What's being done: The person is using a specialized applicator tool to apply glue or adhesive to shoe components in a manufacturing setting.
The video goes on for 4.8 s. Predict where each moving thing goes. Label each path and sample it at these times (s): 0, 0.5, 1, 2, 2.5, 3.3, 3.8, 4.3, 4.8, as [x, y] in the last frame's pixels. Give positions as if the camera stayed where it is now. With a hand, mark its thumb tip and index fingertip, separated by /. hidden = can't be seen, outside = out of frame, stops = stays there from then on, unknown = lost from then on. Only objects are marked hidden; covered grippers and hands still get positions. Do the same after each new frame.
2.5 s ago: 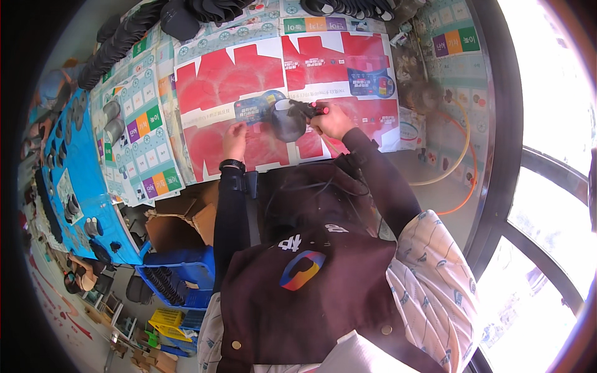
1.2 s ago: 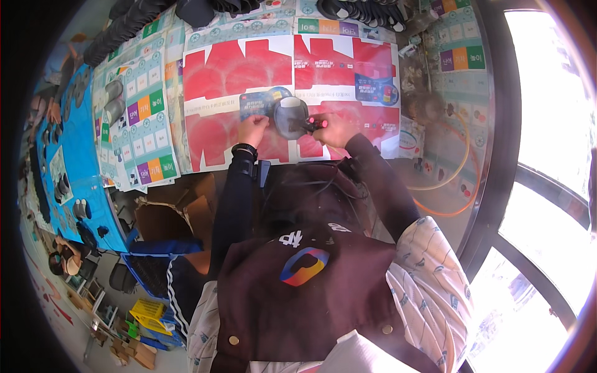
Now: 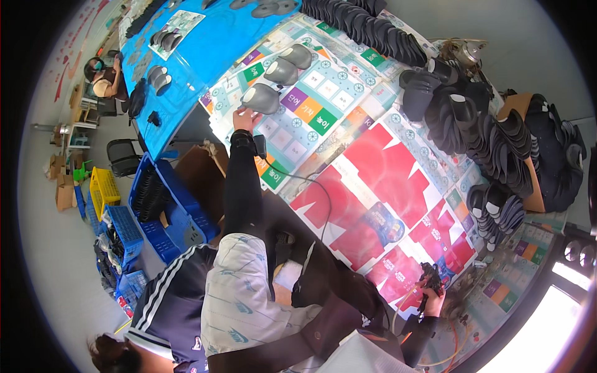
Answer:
black glue spray gun: [430, 279] [435, 270] [431, 246] [437, 235] [438, 235] [436, 243] [435, 248] [428, 279] [420, 288]
left hand: [251, 106]/[245, 105] [260, 102]/[254, 98] [279, 164]/[314, 198] [250, 276]/[338, 265] outside/[205, 371] outside [378, 248]/[392, 235] [391, 142]/[385, 139] [416, 110]/[415, 95]
right hand: [426, 289]/[428, 276] [428, 279]/[430, 269] [424, 260]/[421, 246] [431, 247]/[428, 236] [429, 247]/[427, 236] [417, 245]/[415, 233] [427, 257]/[425, 246] [422, 289]/[424, 278] [414, 296]/[418, 285]

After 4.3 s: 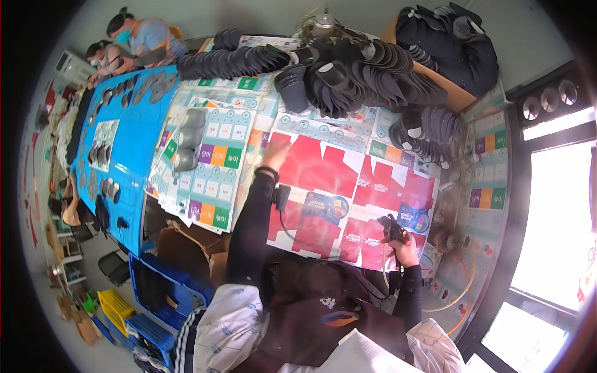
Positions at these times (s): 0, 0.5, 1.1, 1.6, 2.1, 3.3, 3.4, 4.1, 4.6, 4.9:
black glue spray gun: [394, 229] [391, 242] [384, 228] [374, 241] [344, 232] [324, 220] [322, 213] [328, 225] [347, 209] [348, 206]
dark shoe heel piece with white patch: [292, 89] [292, 81] [294, 151] [297, 217] [265, 231] [306, 215] stops
left hand: [290, 140]/[286, 140] [300, 102]/[292, 91] [304, 212]/[298, 208] [286, 213]/[279, 209] [256, 227]/[250, 222] [295, 214]/[294, 206] [295, 214]/[294, 207] [296, 215]/[294, 207] [302, 216]/[302, 209] [296, 210]/[297, 205]
right hand: [392, 242]/[389, 231] [390, 252]/[388, 241] [387, 241]/[386, 227] [376, 252]/[376, 239] [346, 242]/[347, 229] [328, 225]/[327, 218] [327, 221]/[327, 215] [333, 230]/[334, 220] [348, 223]/[343, 220] [350, 214]/[347, 214]

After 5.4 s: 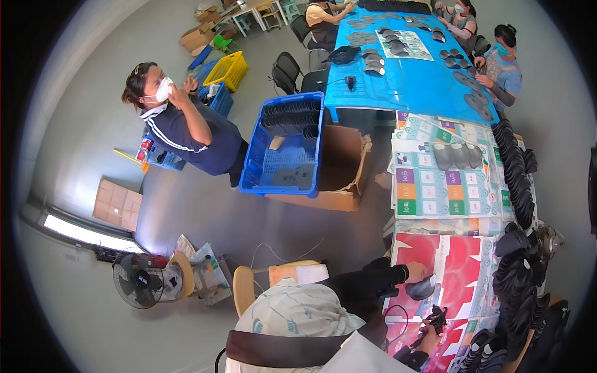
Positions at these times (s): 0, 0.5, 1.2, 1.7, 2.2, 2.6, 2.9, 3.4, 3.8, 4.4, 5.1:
black glue spray gun: [435, 320] [433, 324] [426, 325] [425, 307] [416, 308] [427, 311] [428, 306] [431, 299] [433, 301] [432, 302] outside
left hand: [423, 274]/[423, 274] [424, 274]/[426, 273] [436, 242]/[450, 224] [416, 267]/[420, 264] [418, 273]/[421, 269] [422, 282]/[425, 275] [418, 270]/[422, 264] [411, 250]/[412, 248] [408, 245]/[409, 244] [412, 252]/[413, 251] [424, 286]/[421, 281]
right hand: [430, 322]/[428, 319] [427, 328]/[425, 326] [417, 329]/[420, 326] [420, 312]/[422, 311] [413, 314]/[418, 309] [424, 318]/[427, 315] [422, 310]/[422, 308] [427, 304]/[423, 306] [427, 305]/[426, 305] [428, 307]/[426, 305] [444, 368]/[446, 364]

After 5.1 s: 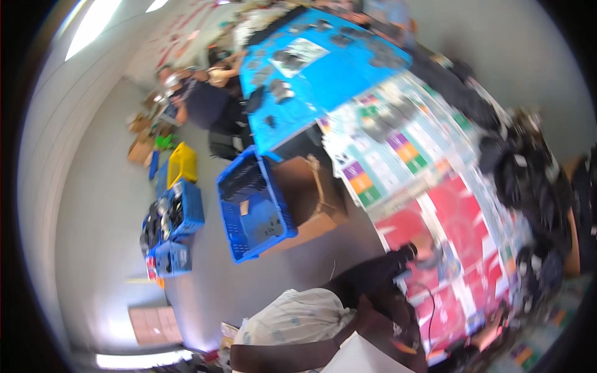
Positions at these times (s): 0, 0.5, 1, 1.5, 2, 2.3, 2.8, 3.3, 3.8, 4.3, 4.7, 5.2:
black glue spray gun: [490, 328] [484, 303] [489, 305] [488, 298] [488, 301] [483, 311] [467, 327] [468, 327] [475, 308] [461, 333] [452, 341] [452, 323]
dark shoe heel piece with white patch: [432, 256] [398, 192] [354, 154] [359, 146] stops
dark shoe heel piece with white patch: [491, 152] [491, 152] [491, 152] [491, 152] [491, 152] [491, 152] [491, 152] [494, 147] [460, 204] [411, 261] [440, 286] [442, 296]
left hand: [430, 252]/[426, 248] [385, 195]/[387, 190] [345, 159]/[345, 157] [347, 147]/[347, 143] [330, 159]/[307, 136] [363, 162]/[352, 133] [474, 178]/[475, 162] [489, 169]/[491, 157] [416, 249]/[417, 247] [413, 251]/[412, 239] [440, 278]/[441, 267] [442, 291]/[444, 279]
right hand: [499, 310]/[500, 304] [484, 305]/[483, 303] [488, 303]/[486, 302] [487, 296]/[483, 299] [485, 300]/[486, 296] [478, 310]/[481, 305] [464, 326]/[465, 323] [467, 326]/[465, 326] [474, 310]/[483, 302] [455, 335]/[457, 333] [447, 343]/[451, 341] [448, 327]/[451, 325]

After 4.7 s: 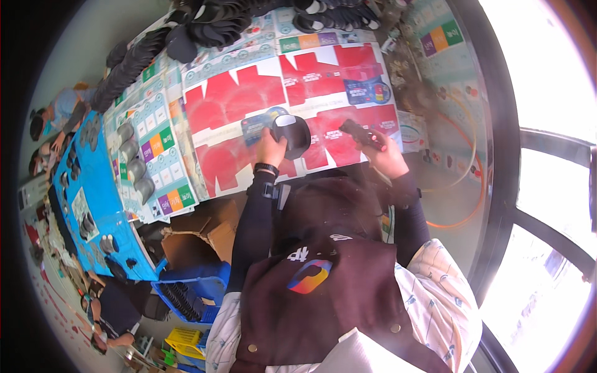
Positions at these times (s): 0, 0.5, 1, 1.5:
black glue spray gun: [362, 135] [336, 132] [337, 123] [343, 133]
dark shoe heel piece with white patch: [292, 136] [309, 133] stops
left hand: [283, 135]/[272, 131] [303, 132]/[292, 126] [298, 134]/[292, 129] [302, 135]/[297, 128]
right hand: [360, 144]/[362, 135] [339, 139]/[340, 133] [339, 129]/[340, 123] [348, 136]/[350, 133]

